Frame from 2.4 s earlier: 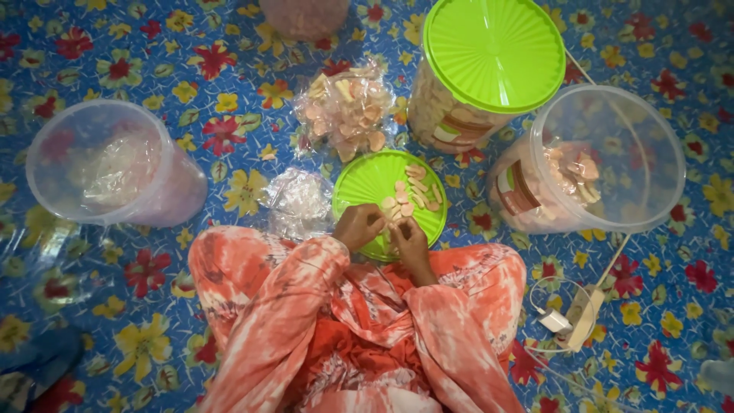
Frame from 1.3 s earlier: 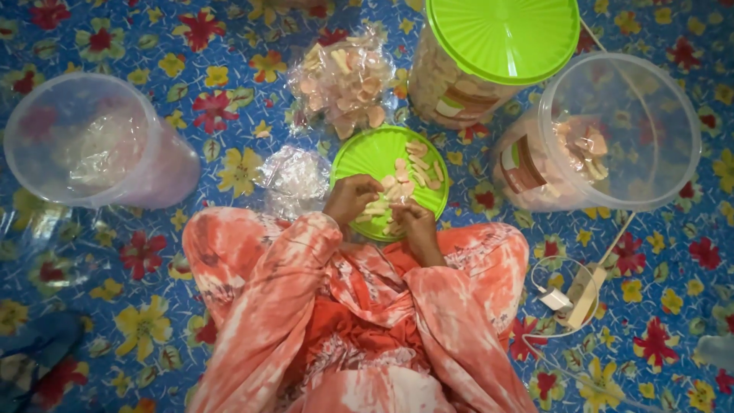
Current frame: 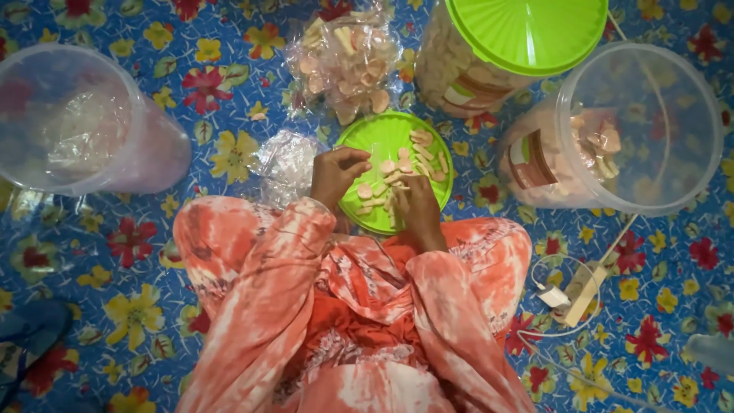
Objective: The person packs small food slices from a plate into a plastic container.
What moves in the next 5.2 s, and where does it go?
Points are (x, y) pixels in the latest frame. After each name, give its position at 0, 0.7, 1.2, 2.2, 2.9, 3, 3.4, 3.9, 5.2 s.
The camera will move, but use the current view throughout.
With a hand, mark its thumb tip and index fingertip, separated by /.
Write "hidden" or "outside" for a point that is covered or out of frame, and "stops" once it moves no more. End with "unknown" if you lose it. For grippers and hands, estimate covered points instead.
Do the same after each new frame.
small clear plastic bag of slices: (373, 164) (376, 176) (390, 192) (388, 216) (292, 343) (208, 378) outside (98, 383) (305, 170)
left hand: (372, 166)/(370, 153) (373, 172)/(374, 160) (380, 190)/(383, 179) (382, 218)/(382, 206) (295, 323)/(280, 307) (187, 378)/(172, 372) outside (79, 388)/(94, 392) (291, 175)/(284, 166)
right hand: (394, 193)/(399, 176) (389, 177)/(386, 167) (402, 190)/(408, 184) (390, 219)/(394, 216) (382, 235)/(382, 227) (380, 244)/(379, 240) (380, 264)/(379, 260) (364, 262)/(365, 247) (371, 272)/(370, 265)

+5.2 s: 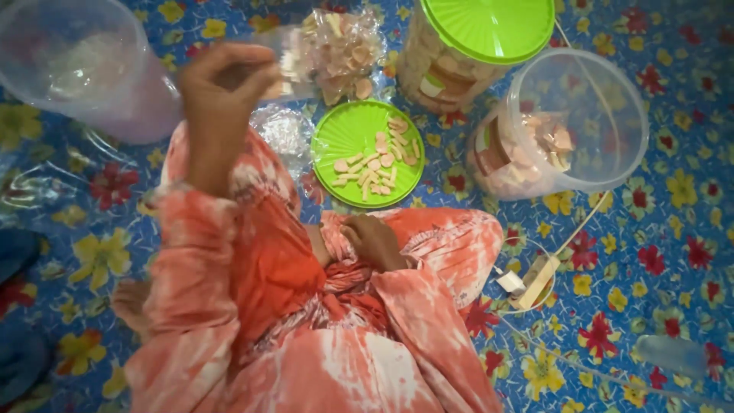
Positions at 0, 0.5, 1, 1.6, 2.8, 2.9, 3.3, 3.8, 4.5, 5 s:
small clear plastic bag of slices: (287, 67) (341, 112) (344, 124) (343, 134) (378, 170) (379, 171) (380, 171) (380, 160) (383, 156) (385, 156)
left hand: (275, 71)/(270, 56) (338, 105)/(333, 96) (341, 116)/(339, 107) (344, 129)/(344, 119) (368, 171)/(372, 159) (369, 173)/(374, 161) (372, 174)/(376, 159) (371, 164)/(373, 146) (376, 165)/(379, 146) (373, 164)/(382, 141)
right hand: (343, 229)/(343, 226) (346, 221)/(351, 202) (341, 213)/(351, 205) (356, 175)/(354, 164) (386, 182)/(392, 178) (387, 184)/(392, 179) (385, 183)/(389, 177) (386, 175)/(392, 171) (382, 163)/(387, 160) (395, 167)/(395, 167)

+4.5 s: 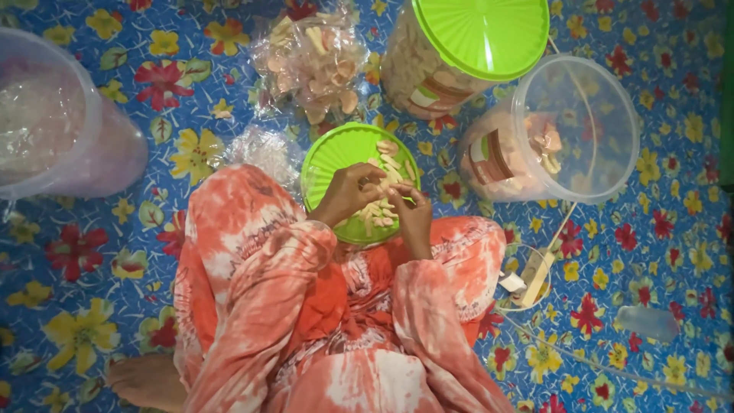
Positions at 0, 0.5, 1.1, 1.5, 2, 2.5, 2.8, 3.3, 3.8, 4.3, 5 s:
small clear plastic bag of slices: (390, 184) (389, 180) (387, 183) (347, 164) (351, 174) (355, 169) (356, 168) (371, 172) (376, 176) stops
left hand: (384, 195)/(386, 174) (380, 192)/(388, 169) (376, 191)/(383, 166) (350, 166)/(346, 142) (355, 174)/(351, 152) (357, 175)/(354, 152) (357, 174)/(356, 153) (365, 177)/(364, 159) (367, 187)/(369, 164) (372, 196)/(373, 167) (375, 194)/(371, 163)
right hand: (389, 190)/(393, 185) (399, 189)/(399, 188) (393, 196)/(398, 190) (383, 220)/(385, 213) (371, 206)/(368, 188) (371, 200)/(372, 195) (374, 190)/(375, 185) (383, 186)/(384, 180) (383, 193)/(386, 186) (381, 197)/(385, 189) (382, 195)/(384, 192)

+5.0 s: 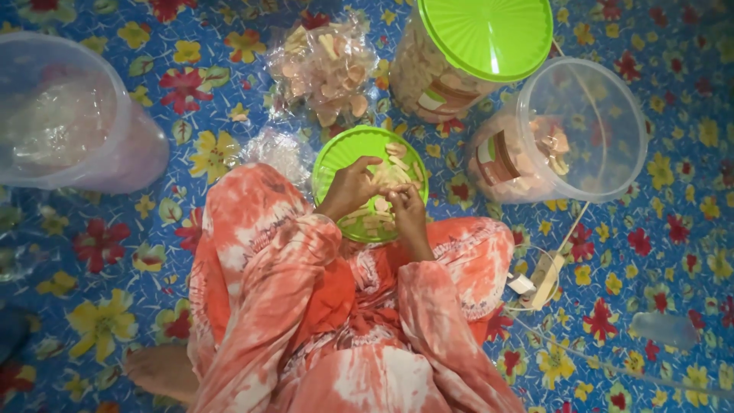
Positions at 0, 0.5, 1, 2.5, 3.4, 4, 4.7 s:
small clear plastic bag of slices: (388, 178) (382, 175) (381, 176) (389, 178) (401, 172) (395, 178) (391, 179)
left hand: (384, 191)/(379, 161) (377, 185)/(375, 156) (376, 186)/(377, 159) (380, 191)/(381, 166) (392, 183)/(398, 158) (387, 189)/(395, 164) (388, 189)/(386, 162)
right hand: (390, 193)/(393, 190) (398, 195)/(396, 190) (382, 207)/(383, 200) (387, 189)/(388, 183) (416, 180)/(418, 171) (409, 188)/(410, 179) (395, 192)/(405, 180)

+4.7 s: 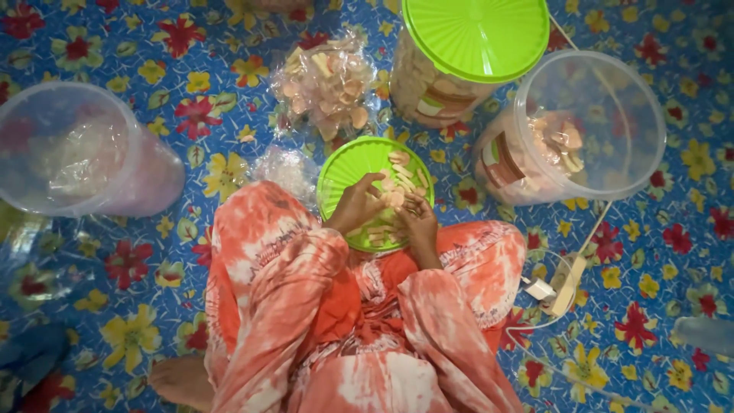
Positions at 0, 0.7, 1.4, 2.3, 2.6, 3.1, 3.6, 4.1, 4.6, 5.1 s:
small clear plastic bag of slices: (391, 195) (378, 220) (383, 211) (373, 222) (373, 219) (377, 223) (372, 223) (369, 218) (361, 206) (351, 42)
left hand: (388, 205)/(384, 178) (382, 216)/(386, 199) (382, 211)/(387, 191) (383, 203)/(383, 200) (381, 202)/(382, 199) (384, 208)/(383, 206) (381, 204)/(378, 204) (377, 199)/(375, 201) (359, 187)/(357, 182) (341, 42)/(329, 25)
right hand: (397, 207)/(408, 194) (393, 217)/(398, 204) (400, 206)/(403, 202) (387, 210)/(389, 206) (387, 210)/(396, 195) (389, 210)/(390, 208) (393, 212)/(393, 214) (395, 212)/(394, 216) (402, 204)/(402, 200) (398, 206)/(398, 202)

